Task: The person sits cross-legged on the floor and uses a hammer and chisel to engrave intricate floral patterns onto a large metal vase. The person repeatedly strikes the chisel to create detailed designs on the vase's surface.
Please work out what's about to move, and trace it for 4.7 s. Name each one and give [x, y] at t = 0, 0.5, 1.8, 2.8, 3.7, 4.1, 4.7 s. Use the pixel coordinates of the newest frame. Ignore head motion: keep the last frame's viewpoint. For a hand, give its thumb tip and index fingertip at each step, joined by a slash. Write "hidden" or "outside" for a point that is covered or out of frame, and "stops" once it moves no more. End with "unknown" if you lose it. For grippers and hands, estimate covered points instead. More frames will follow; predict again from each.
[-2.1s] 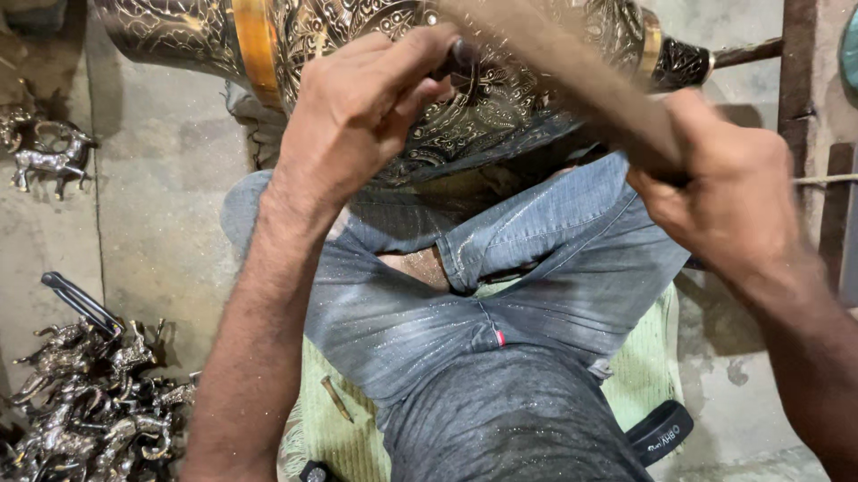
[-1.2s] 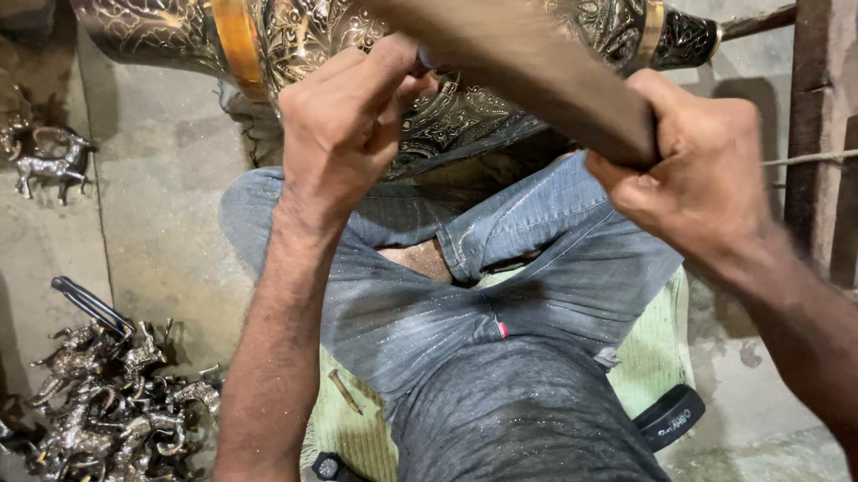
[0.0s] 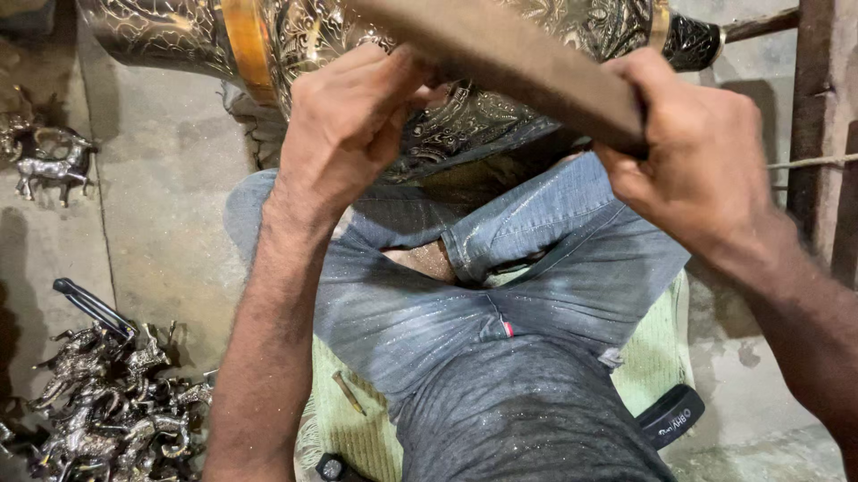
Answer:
wooden striking stick: [509, 56] [557, 81] [756, 49] [508, 62] [594, 65] [497, 60] [546, 69]
steel chisel: hidden hidden [433, 43] hidden [410, 73] stops
left hand: [420, 71]/[448, 46] [404, 84]/[444, 52] [438, 65]/[435, 34] [432, 83]/[419, 59] [436, 85]/[421, 64] [424, 77]/[411, 56] [421, 84]/[415, 62]
right hand: [611, 125]/[619, 73] [612, 100]/[611, 56] [670, 73]/[687, 63] [635, 101]/[646, 50] [621, 128]/[645, 82] [623, 123]/[645, 83] [601, 127]/[634, 96]

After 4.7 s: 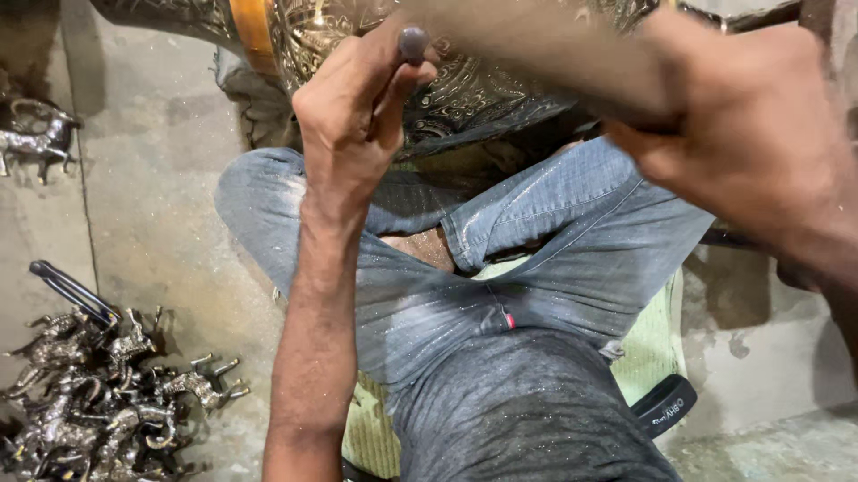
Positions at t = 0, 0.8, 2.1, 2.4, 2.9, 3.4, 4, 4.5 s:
wooden striking stick: [550, 51] [569, 45] [618, 183] [546, 181] [537, 163] [550, 152] [657, 144] [494, 149]
steel chisel: [409, 51] [401, 63] [434, 29] [441, 66] [460, 98] [454, 92] [447, 99] [432, 101]
left hand: [422, 65]/[416, 41] [410, 68]/[409, 42] [428, 56]/[464, 4] [426, 85]/[461, 57] [422, 88]/[460, 88] [429, 102]/[458, 81] [408, 94]/[446, 86] [422, 110]/[454, 94]
right hand: [603, 112]/[637, 80] [588, 108]/[614, 69] [567, 242]/[573, 229] [534, 256]/[547, 228] [555, 246]/[569, 215] [534, 229]/[545, 201] [539, 219]/[554, 217] [524, 229]/[540, 215]

